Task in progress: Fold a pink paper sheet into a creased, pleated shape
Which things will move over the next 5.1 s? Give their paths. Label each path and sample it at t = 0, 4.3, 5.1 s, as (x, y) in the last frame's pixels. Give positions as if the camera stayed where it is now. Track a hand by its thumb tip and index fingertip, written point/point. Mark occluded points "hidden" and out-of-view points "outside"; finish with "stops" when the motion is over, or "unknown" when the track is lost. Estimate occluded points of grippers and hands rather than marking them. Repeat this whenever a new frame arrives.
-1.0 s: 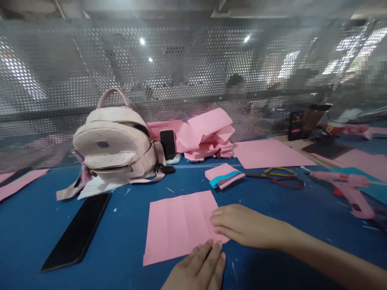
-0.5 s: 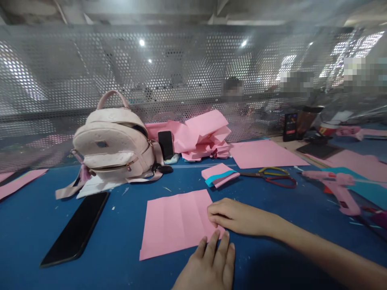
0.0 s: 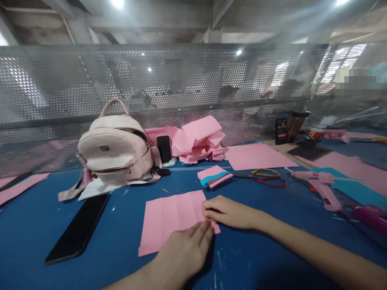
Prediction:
left hand: (202, 241)/(213, 229) (178, 158)/(176, 151) (165, 231)/(166, 231)

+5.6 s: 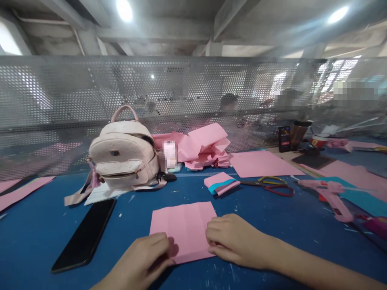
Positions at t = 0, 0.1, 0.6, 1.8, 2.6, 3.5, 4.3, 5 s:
left hand: (174, 255)/(169, 261) (177, 261)/(170, 268) (171, 253)/(165, 268) (164, 255)/(157, 271) (165, 258)/(157, 271) (154, 263)/(150, 273) (162, 274)/(170, 266) (161, 259)/(173, 254)
right hand: (210, 250)/(216, 250) (210, 250)/(216, 252) (209, 249)/(214, 250) (211, 249)/(217, 249) (215, 248)/(227, 245) (222, 246)/(230, 248) (231, 246)/(231, 246) (221, 267)/(223, 256)

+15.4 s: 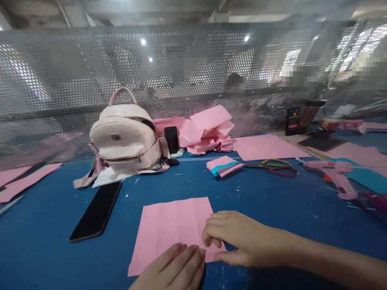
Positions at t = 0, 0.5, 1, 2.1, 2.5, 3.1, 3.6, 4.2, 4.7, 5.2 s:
left hand: (199, 278)/(207, 262) (192, 275)/(202, 260) (189, 275)/(202, 258) (196, 260)/(207, 247) (195, 256)/(207, 246) (196, 255)/(207, 244) (196, 259)/(207, 248) (196, 261)/(207, 244) (194, 260)/(206, 245) (204, 283)/(208, 246)
right hand: (217, 261)/(211, 251) (215, 251)/(214, 255) (215, 247)/(213, 254) (206, 241)/(209, 240) (202, 239)/(209, 230) (199, 233)/(205, 233) (209, 238)/(210, 242) (198, 237)/(206, 234) (198, 239)/(206, 235) (198, 230)/(203, 228)

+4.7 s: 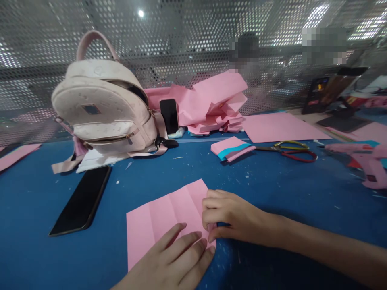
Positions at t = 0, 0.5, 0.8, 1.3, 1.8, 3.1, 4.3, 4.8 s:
left hand: (200, 270)/(215, 247) outside/(217, 248) outside/(216, 248) (207, 274)/(218, 248) (202, 268)/(219, 247) (204, 276)/(208, 240) (202, 262)/(210, 240) (204, 269)/(210, 242)
right hand: (205, 244)/(212, 232) (204, 227)/(209, 225) (206, 221)/(208, 225) (207, 219)/(200, 215) (230, 247)/(220, 238) (231, 256)/(215, 254) unknown

